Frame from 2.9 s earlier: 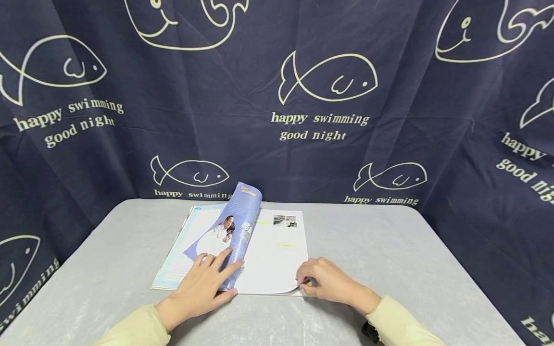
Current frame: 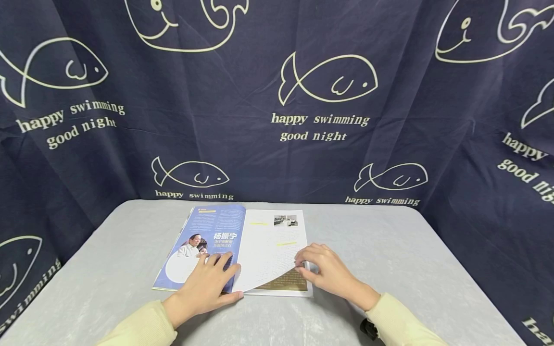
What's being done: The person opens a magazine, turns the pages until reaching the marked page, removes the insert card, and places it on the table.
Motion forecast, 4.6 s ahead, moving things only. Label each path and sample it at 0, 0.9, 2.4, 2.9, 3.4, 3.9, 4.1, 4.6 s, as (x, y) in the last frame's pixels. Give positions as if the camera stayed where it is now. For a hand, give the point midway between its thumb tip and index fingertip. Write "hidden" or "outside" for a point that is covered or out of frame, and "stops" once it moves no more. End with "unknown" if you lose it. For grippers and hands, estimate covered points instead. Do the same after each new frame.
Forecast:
left hand: (246, 282) (245, 280) (242, 266) (242, 265) (245, 269) (245, 274) stops
right hand: (301, 269) (302, 263) (303, 271) (301, 277) (301, 272) (303, 263) (304, 260) (305, 251)

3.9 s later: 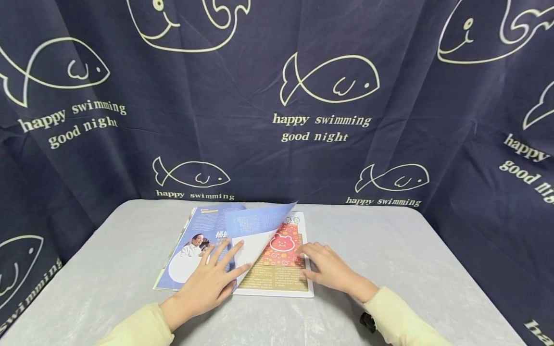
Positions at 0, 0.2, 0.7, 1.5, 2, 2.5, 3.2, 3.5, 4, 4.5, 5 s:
right hand: (304, 264) (305, 261) (306, 251) (304, 236) (303, 233) (302, 233) (299, 233) stops

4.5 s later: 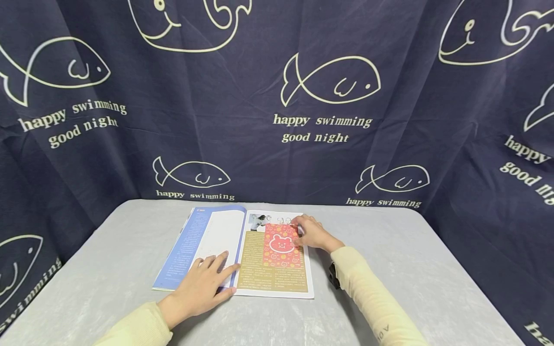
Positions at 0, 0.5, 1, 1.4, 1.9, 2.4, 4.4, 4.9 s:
pink bear card: (282, 245) (281, 245) (282, 245) (282, 244) (283, 243) (284, 242) (308, 238) (323, 240)
right hand: (297, 235) (297, 236) (298, 235) (299, 234) (300, 231) (302, 229) (326, 224) (341, 225)

